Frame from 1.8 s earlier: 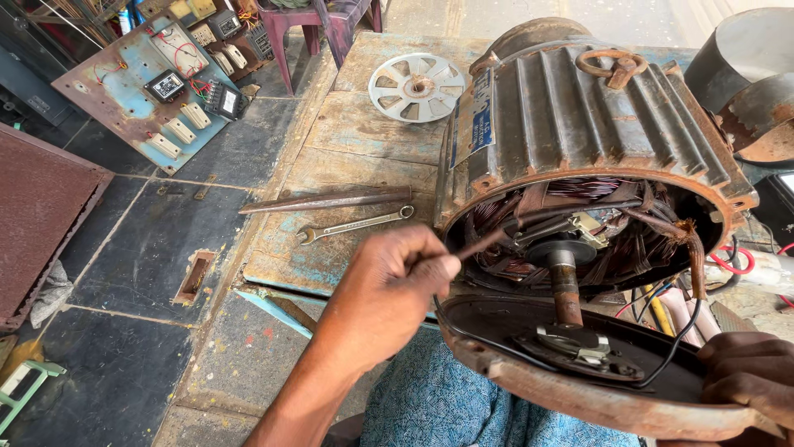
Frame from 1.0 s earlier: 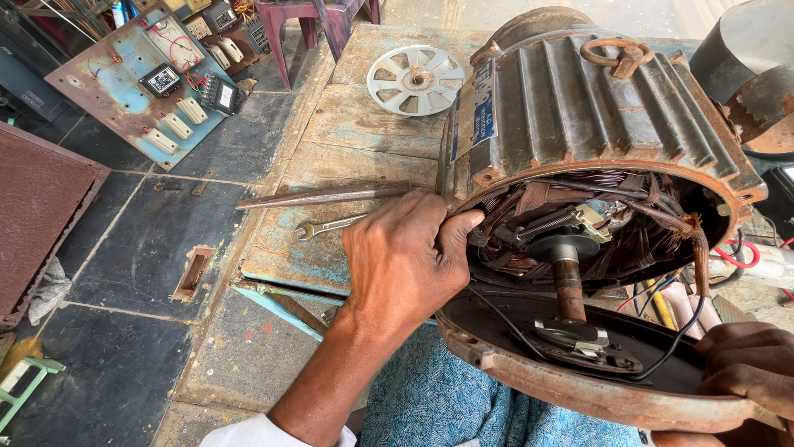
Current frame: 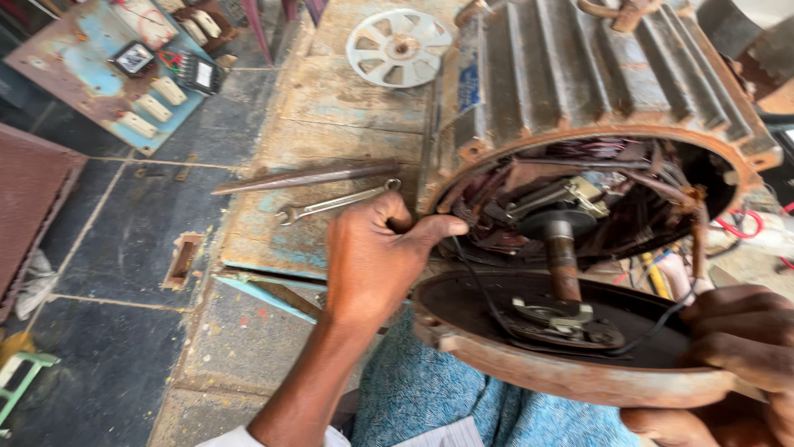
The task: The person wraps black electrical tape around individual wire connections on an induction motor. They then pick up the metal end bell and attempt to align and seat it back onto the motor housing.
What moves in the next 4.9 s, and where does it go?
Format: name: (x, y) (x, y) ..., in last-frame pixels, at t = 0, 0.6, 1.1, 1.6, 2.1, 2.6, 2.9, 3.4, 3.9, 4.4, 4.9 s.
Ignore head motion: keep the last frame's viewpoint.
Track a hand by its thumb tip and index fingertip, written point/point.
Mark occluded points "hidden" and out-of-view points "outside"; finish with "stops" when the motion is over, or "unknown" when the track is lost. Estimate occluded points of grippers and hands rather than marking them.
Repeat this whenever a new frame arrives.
round metal end bell: (564, 338) (589, 332) (594, 329) (608, 294) (574, 358) (544, 363) (548, 370) (542, 374) (542, 381) stops
left hand: (455, 222)/(416, 250) (497, 345)/(459, 284) (510, 350)/(463, 276) (527, 293)/(465, 241) (492, 365)/(437, 314) (470, 408)/(446, 352) (474, 392)/(449, 350) (458, 404)/(449, 362) (453, 413)/(455, 369) (469, 432)/(453, 363) (467, 427)/(451, 366)
right hand: (625, 423)/(683, 369) (646, 367)/(714, 342) (675, 424)/(705, 371) (715, 321)/(752, 296) (722, 434)/(721, 380) (574, 271)/(598, 257) (543, 223)/(572, 299) (545, 241)/(592, 291) (528, 229)/(572, 288) (548, 233)/(544, 241) (538, 230)/(567, 285)

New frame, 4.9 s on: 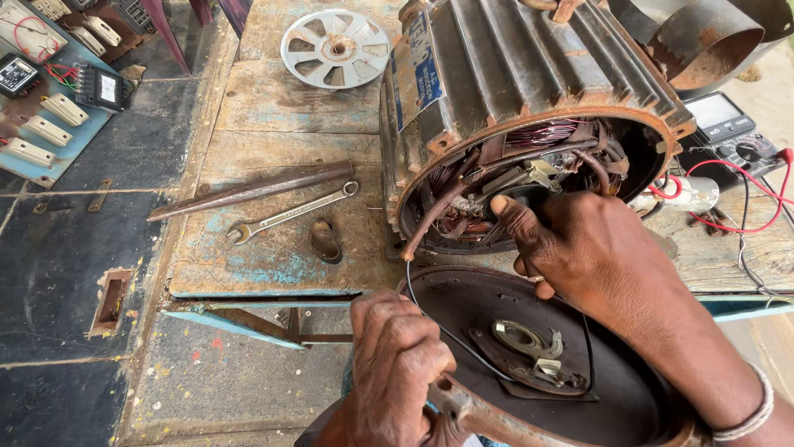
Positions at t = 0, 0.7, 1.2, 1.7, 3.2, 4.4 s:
round metal end bell: (536, 356) (533, 357) (530, 358) (534, 355) (543, 368) (544, 374)
left hand: (474, 415)/(443, 359) (477, 415)/(450, 356) (471, 394)/(445, 361) (476, 390)/(447, 362) (498, 410)/(456, 373) (491, 424)/(455, 373)
right hand: (503, 217)/(533, 264) (510, 212)/(541, 259) (506, 218)/(522, 262) (506, 232)/(525, 262) (497, 220)/(548, 261) (533, 234)/(561, 251)

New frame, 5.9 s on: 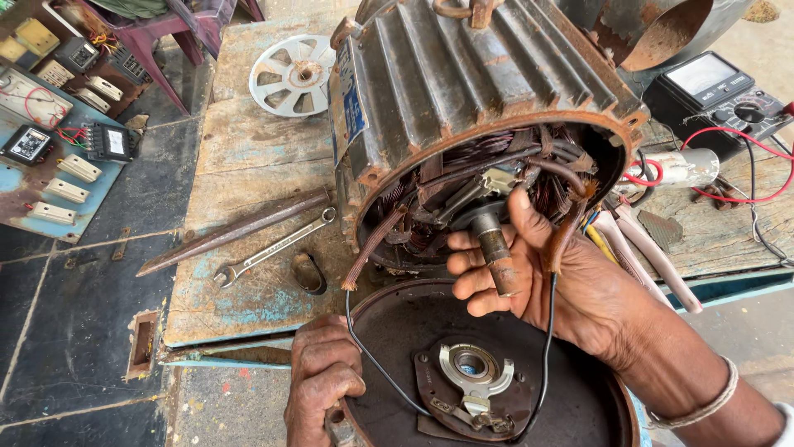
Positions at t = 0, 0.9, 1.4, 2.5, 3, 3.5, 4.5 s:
round metal end bell: (481, 375) (498, 384) (515, 379) (532, 364) (533, 368) (519, 361) (518, 364)
left hand: (367, 430)/(361, 388) (409, 430)/(392, 405) (432, 410)/(423, 429) (456, 424)/(447, 421) (466, 425)/(449, 421) (423, 420)/(396, 388) (446, 414)/(431, 398)
right hand: (524, 190)/(456, 243) (581, 263)/(595, 247) (616, 319)/(600, 322) (618, 307)/(612, 281) (616, 305)/(602, 285) (650, 329)/(608, 278) (601, 312)/(585, 290)

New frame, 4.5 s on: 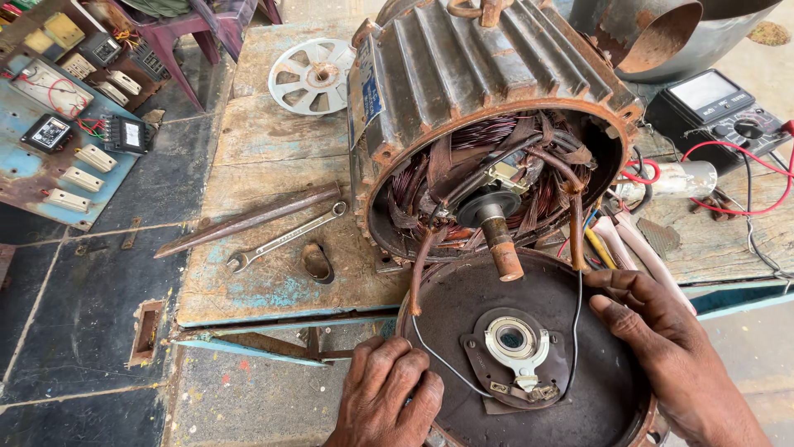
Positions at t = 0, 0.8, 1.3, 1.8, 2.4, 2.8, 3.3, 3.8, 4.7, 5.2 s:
left hand: (450, 396)/(436, 381) (447, 394)/(436, 389) (438, 408)/(441, 377) (413, 318)/(427, 291) (462, 220)/(461, 169) (480, 226)/(468, 171) (478, 223)/(469, 172) (473, 209)/(463, 165) (481, 222)/(456, 164) (486, 216)/(464, 171)
right hand: (602, 304)/(587, 284) (601, 301)/(595, 283) (594, 303)/(586, 284) (629, 237)/(627, 222) (545, 206)/(550, 176) (562, 176)/(547, 163) (534, 201)/(530, 162) (530, 203)/(520, 166) (543, 222)/(549, 219) (543, 223)/(543, 201)

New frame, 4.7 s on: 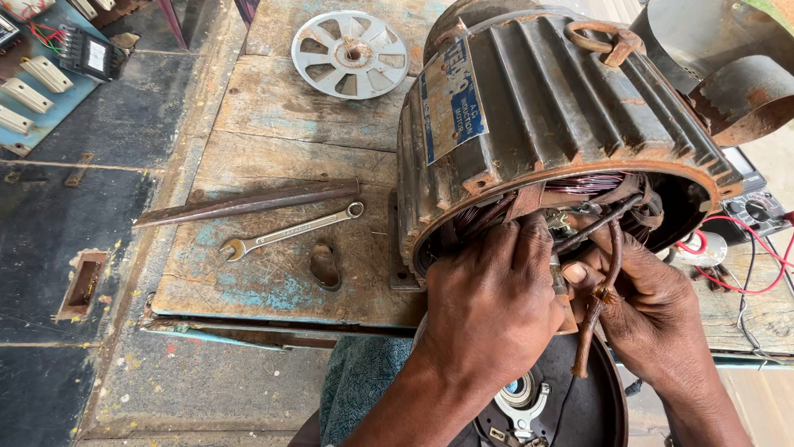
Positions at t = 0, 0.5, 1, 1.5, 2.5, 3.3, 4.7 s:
left hand: (537, 273)/(535, 211) (545, 269)/(538, 219) (529, 272)/(523, 208) (526, 276)/(521, 229) (498, 241)/(508, 228) (493, 289)/(497, 248) (491, 261)/(415, 187)
right hand: (575, 276)/(578, 272) (576, 278)/(577, 254) (628, 273)/(610, 236) (578, 260)/(580, 259) (574, 269)/(577, 265) (634, 301)/(599, 245) (625, 273)/(703, 244)

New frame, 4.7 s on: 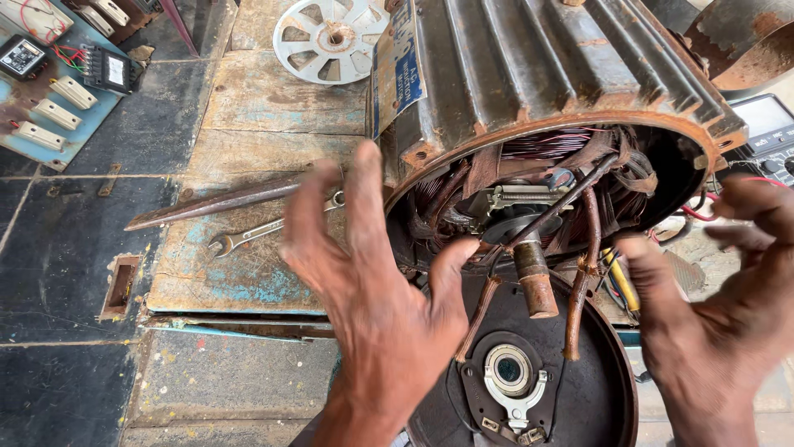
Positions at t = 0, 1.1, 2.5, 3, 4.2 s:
left hand: (465, 236)/(363, 165) (485, 224)/(369, 121) (451, 214)/(366, 151) (508, 288)/(448, 211) (601, 307)/(469, 189)
right hand: (622, 238)/(717, 197) (532, 225)/(714, 132) (543, 243)/(555, 193) (559, 244)/(555, 198) (545, 247)/(537, 214)

